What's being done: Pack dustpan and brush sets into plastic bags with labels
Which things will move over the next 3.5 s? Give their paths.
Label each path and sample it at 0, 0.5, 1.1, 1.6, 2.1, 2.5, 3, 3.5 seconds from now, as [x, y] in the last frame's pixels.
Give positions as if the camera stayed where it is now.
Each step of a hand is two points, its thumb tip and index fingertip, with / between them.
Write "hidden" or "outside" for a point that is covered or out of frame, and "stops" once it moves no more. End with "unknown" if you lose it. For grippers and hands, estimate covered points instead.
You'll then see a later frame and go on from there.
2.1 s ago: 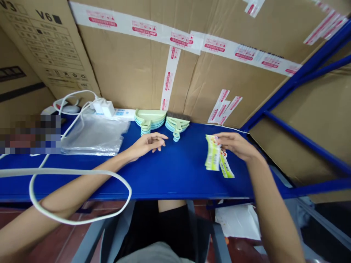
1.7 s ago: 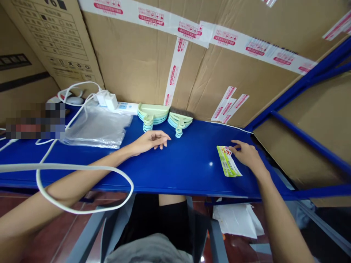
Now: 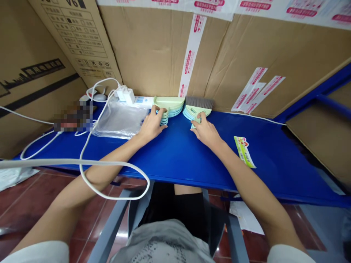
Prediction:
green dustpan: [168, 103] [170, 102] [170, 104] [170, 103] [171, 104] [170, 102] [165, 87] [202, 149]
green dustpan: [169, 107] [169, 107] [169, 107] [169, 107] [172, 108] [170, 107] [171, 95] [202, 152]
left hand: [166, 126]/[167, 111] [169, 125]/[166, 111] [168, 121]/[166, 111] [168, 119]/[166, 111] [168, 114]/[166, 111] [167, 116]/[164, 115] [161, 106]/[157, 109] [205, 186]/[206, 188]
right hand: [193, 128]/[192, 123] [194, 128]/[192, 124] [194, 127]/[191, 121] [193, 119]/[192, 110] [204, 116]/[203, 108] [216, 114]/[212, 113] [224, 112]/[219, 110] [243, 107]/[237, 105]

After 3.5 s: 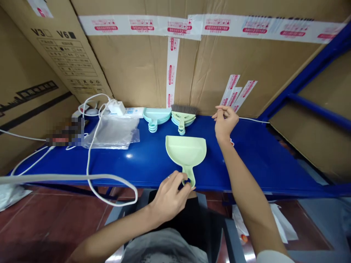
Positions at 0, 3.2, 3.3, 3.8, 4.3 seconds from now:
green dustpan: [186, 151] [153, 151] [153, 151] [155, 153] [155, 150]
green dustpan: [186, 154] [195, 152] stops
left hand: [189, 186]/[190, 188] [138, 111]/[136, 110] [152, 123]/[150, 117] [162, 152]/[170, 146] [161, 144]/[170, 147]
right hand: [220, 110]/[216, 108] [179, 132]/[180, 128] [180, 133]/[180, 130] [186, 133]/[187, 127] [191, 144]/[191, 139]

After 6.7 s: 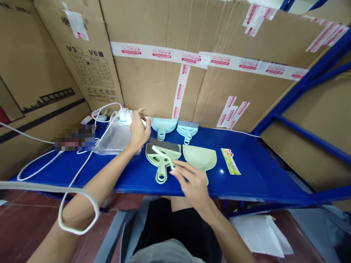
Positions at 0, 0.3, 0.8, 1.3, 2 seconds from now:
green hand brush: [163, 153] [199, 157] stops
left hand: [150, 118]/[146, 110] [154, 120]/[150, 112] [158, 124]/[155, 115] [161, 127]/[160, 120] [159, 127]/[160, 121]
right hand: [174, 172]/[170, 172] [203, 181]/[200, 178] [204, 181]/[196, 166] [210, 179]/[196, 166] [165, 171]/[160, 164]

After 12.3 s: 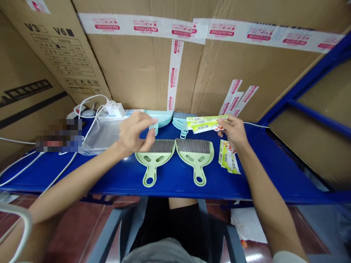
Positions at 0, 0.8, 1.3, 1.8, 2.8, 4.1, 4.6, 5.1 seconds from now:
green paper label: [207, 127] [161, 149] [161, 149] [161, 149] [159, 147] stops
green paper label: [206, 121] [190, 137] [191, 139] [198, 135] [192, 144] [191, 147] stops
left hand: [155, 128]/[156, 118] [150, 142]/[158, 134] unknown
right hand: [216, 121]/[216, 122] [195, 131]/[195, 132] [195, 132]/[195, 133] [203, 132]/[203, 127] [193, 149]/[189, 142] [191, 150]/[185, 144] [191, 150]/[186, 142] [193, 154]/[187, 139]

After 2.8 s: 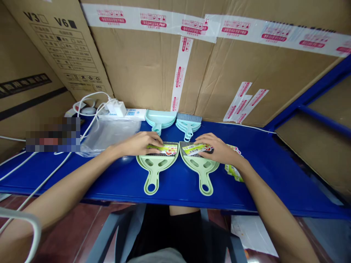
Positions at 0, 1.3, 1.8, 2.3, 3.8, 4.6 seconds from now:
green paper label: [197, 148] [196, 152] [197, 151] [198, 152] [199, 154] [202, 157]
left hand: [161, 153]/[165, 151] [160, 153]/[166, 150] [160, 153]/[164, 149] [161, 153]/[164, 147] [163, 144]/[165, 142] [163, 142]/[165, 142]
right hand: [198, 153]/[193, 146] [196, 155]/[190, 147] [196, 155]/[191, 146] [198, 159]/[192, 143] [215, 177]/[199, 138] [208, 154]/[200, 145]

